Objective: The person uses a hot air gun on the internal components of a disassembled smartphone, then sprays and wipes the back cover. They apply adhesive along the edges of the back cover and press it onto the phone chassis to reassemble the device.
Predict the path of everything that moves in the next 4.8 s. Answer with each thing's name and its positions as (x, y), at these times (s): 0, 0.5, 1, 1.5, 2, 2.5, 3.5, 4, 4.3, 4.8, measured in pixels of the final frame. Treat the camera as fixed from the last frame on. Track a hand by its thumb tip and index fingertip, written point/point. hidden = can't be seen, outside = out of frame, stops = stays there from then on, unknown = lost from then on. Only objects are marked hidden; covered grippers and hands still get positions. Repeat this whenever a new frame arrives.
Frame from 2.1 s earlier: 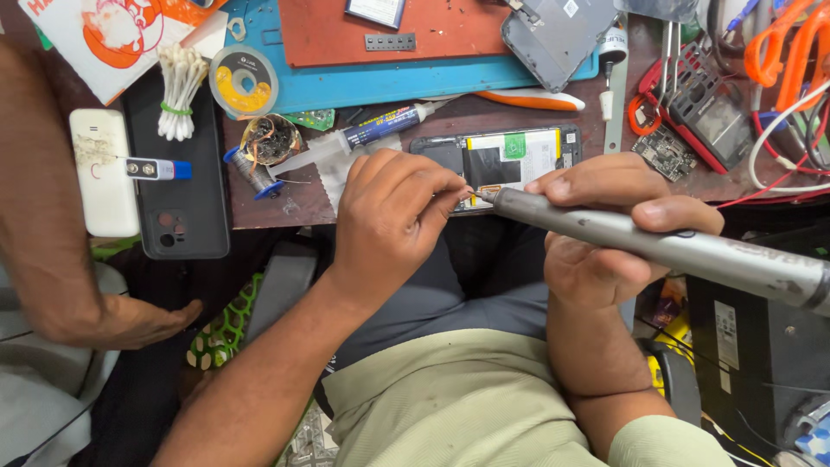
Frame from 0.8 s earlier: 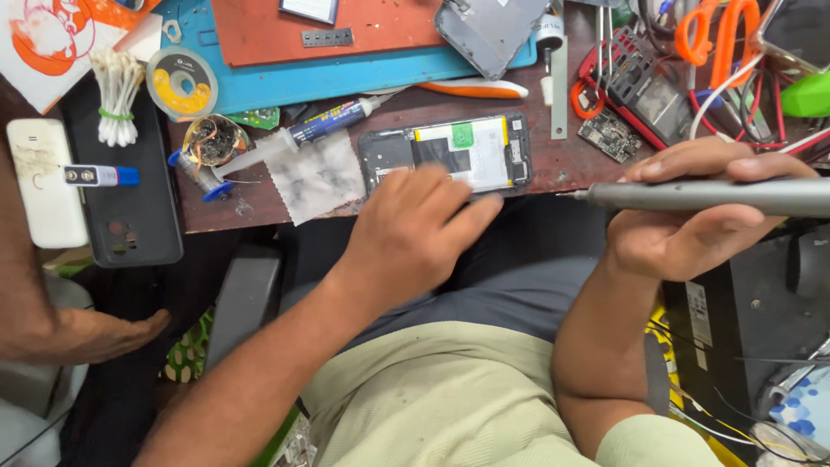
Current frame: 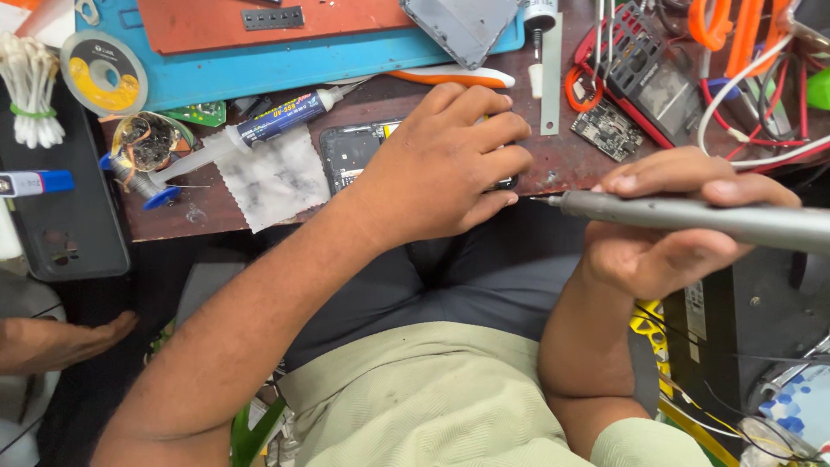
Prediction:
silver electric screwdriver: (707, 218) (682, 203) (653, 181) (653, 218) (629, 201) (613, 170) (602, 166) (661, 177) (609, 107) (579, 99)
opened smartphone chassis: (409, 158) (408, 138) (396, 133) (401, 127) (407, 113) (407, 103) (406, 105) (406, 112) stops
left hand: (506, 203)/(518, 162) (491, 187)/(514, 144) (481, 185)/(530, 87) (485, 188)/(500, 77) (485, 173)/(493, 67) (475, 151)/(493, 55) (475, 142)/(492, 57) (476, 158)/(492, 68) (496, 167)/(489, 68) (494, 169)/(496, 79)
right hand: (720, 250)/(719, 184) (701, 235)/(695, 169) (643, 211)/(678, 151) (679, 287)/(639, 188) (624, 251)/(647, 173) (601, 198)/(628, 141) (579, 206)/(608, 135) (632, 136)/(682, 123) (528, 160)/(571, 142) (518, 157)/(561, 134)

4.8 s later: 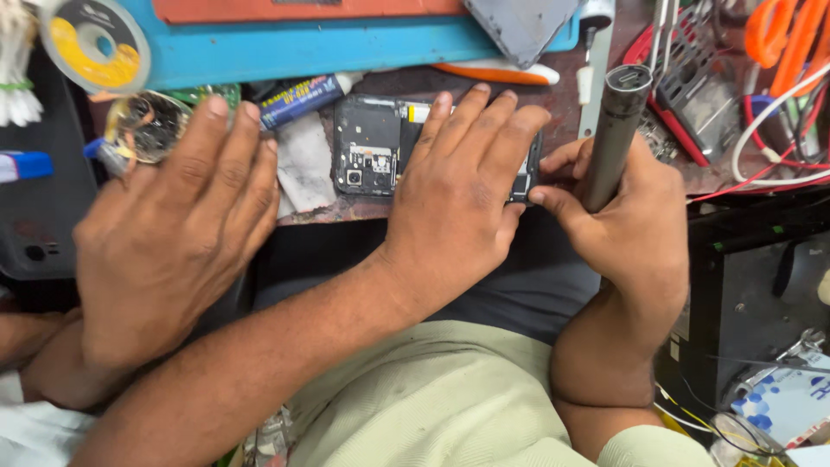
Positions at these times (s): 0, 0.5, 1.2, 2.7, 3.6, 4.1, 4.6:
silver electric screwdriver: (612, 140) (694, 157) outside (702, 82) (753, 196) (752, 206) (755, 258)
opened smartphone chassis: (437, 149) (422, 155) (374, 155) (443, 215) stops
left hand: (518, 204)/(536, 119) (536, 211)/(535, 122) (275, 165)/(278, 129) (485, 79)/(475, 49) (507, 207)/(507, 194) (503, 195)/(503, 175) (486, 165)/(473, 162)
right hand: (541, 190)/(590, 175) (669, 186)/(721, 152) outside (738, 92)/(750, 64) (783, 221)/(805, 196) (783, 246)/(817, 217) outside

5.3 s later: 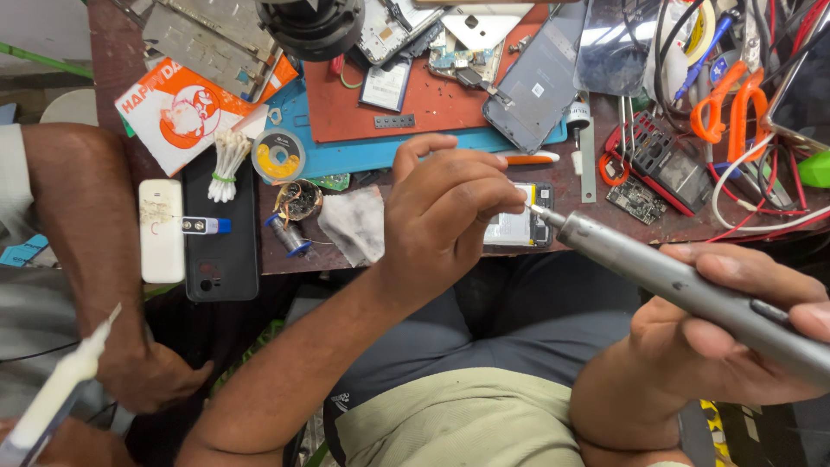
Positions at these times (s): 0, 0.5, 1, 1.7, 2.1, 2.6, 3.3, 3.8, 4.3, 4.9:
silver electric screwdriver: (694, 292) (690, 315) (700, 181) (671, 181) (627, 189) (639, 182) (728, 303) (716, 302) (741, 253) (699, 184)
left hand: (515, 195)/(512, 198) (513, 190)/(523, 195) (504, 217)/(501, 219) (493, 219)/(487, 224) (517, 211)/(512, 212) (533, 205)/(533, 192) (543, 243)/(543, 233) (539, 243)/(540, 230) (522, 188)/(519, 178) (499, 215)/(495, 225)
right hand: (716, 334)/(816, 294) (612, 309)/(672, 270) (631, 191)/(673, 166) (604, 191)/(644, 164) (558, 203)/(607, 171) (585, 191)/(619, 162) (816, 386)/(829, 286) (791, 380)/(789, 292) (819, 328)/(816, 239) (647, 201)/(680, 165)

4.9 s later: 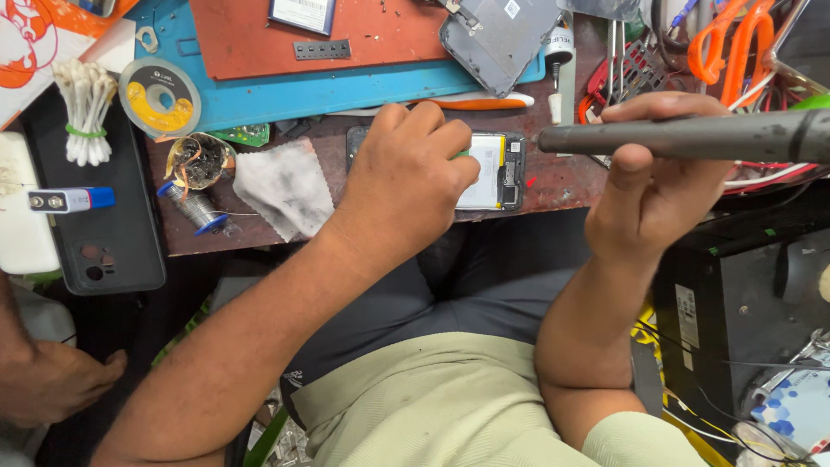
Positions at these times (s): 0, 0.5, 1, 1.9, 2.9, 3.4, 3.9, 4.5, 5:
silver electric screwdriver: (687, 137) (672, 127) (642, 123) (689, 202) (662, 240) (659, 241) (635, 260) (528, 116) (496, 100)
left hand: (457, 173)/(453, 184) (453, 174)/(454, 182) (302, 9)/(325, 35) (505, 152)/(476, 143) (492, 168)/(478, 166) (485, 171)/(473, 166) (482, 178)/(462, 174) (346, 106)/(336, 99) (336, 89)/(338, 98)
right hand: (628, 159)/(666, 112) (612, 147)/(643, 111) (584, 136)/(622, 110) (754, 246)/(759, 170) (692, 309)/(739, 215) (682, 311)/(738, 217) (606, 296)/(662, 221) (467, 150)/(500, 91) (423, 132)/(458, 74)

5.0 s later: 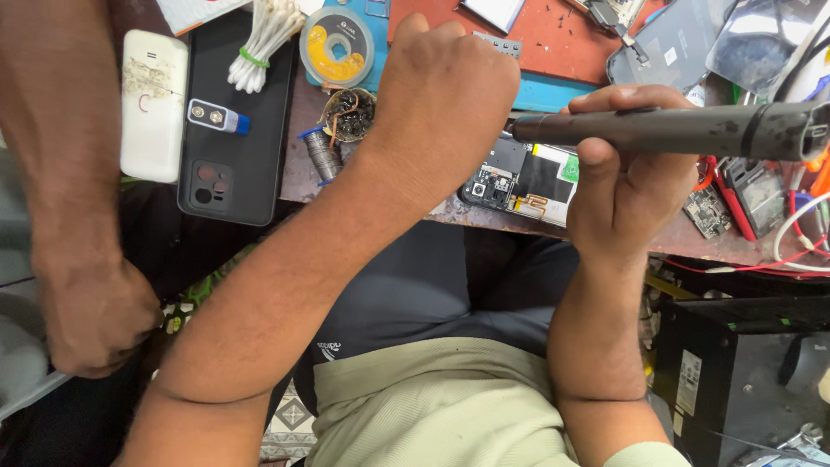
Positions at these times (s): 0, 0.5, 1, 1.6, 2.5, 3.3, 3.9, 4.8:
silver electric screwdriver: (668, 131) (653, 115) (629, 93) (613, 68) (717, 93) outside outside (441, 31)
gray phone back cover: (670, 49) (670, 49) (670, 49) (670, 49) (670, 49) (670, 49) (686, 152) (592, 208)
left hand: (477, 84)/(476, 93) (476, 82)/(474, 91) (473, 87)/(470, 97) (476, 87)/(471, 96) (562, 101)/(548, 70) (393, 59)/outside (409, 4)/outside (626, 127)/(623, 122)
right hand: (588, 142)/(626, 99) (574, 133)/(612, 93) (537, 115)/(576, 90) (521, 99)/(560, 75) (680, 93)/(693, 70) (622, 154)/(669, 123) (675, 213)/(682, 218) (568, 278)/(573, 297)

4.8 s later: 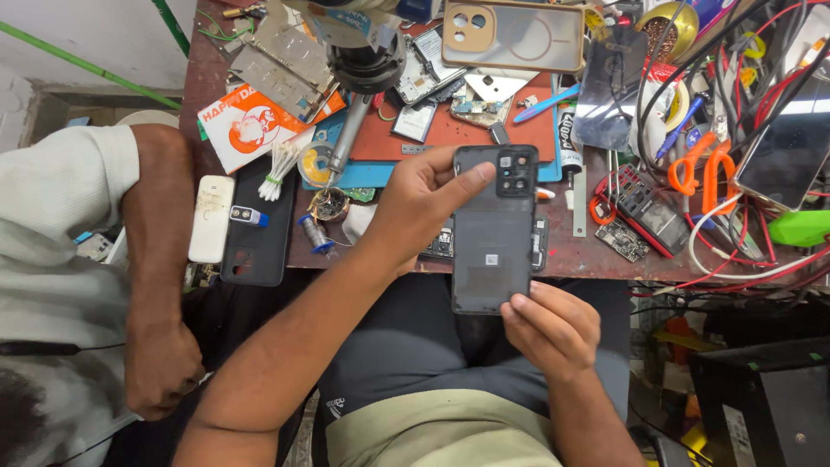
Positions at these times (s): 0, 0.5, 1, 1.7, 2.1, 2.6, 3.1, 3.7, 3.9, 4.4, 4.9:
gray phone back cover: (494, 231) (479, 260) (477, 281) (470, 273) (480, 276) (477, 277) (479, 273) (476, 272) (479, 280) (498, 272) (493, 285)
left hand: (487, 170)/(497, 169) (487, 201)/(490, 197) (502, 216)/(505, 209) (496, 213)/(501, 209) (500, 217)/(506, 211) (498, 217)/(504, 211) (500, 216)/(505, 207) (502, 222)/(507, 213) (504, 222)/(512, 211) (497, 208)/(500, 206) (494, 225)/(493, 224)
right hand: (506, 295)/(511, 310) (569, 264)/(565, 246) (547, 225)/(537, 217) (541, 232)/(537, 218) (555, 233)/(548, 219) (549, 233)/(547, 218) (552, 235)/(551, 218) (541, 239)/(539, 223) (527, 238)/(530, 219) (516, 266)/(528, 235) (510, 277)/(523, 234)

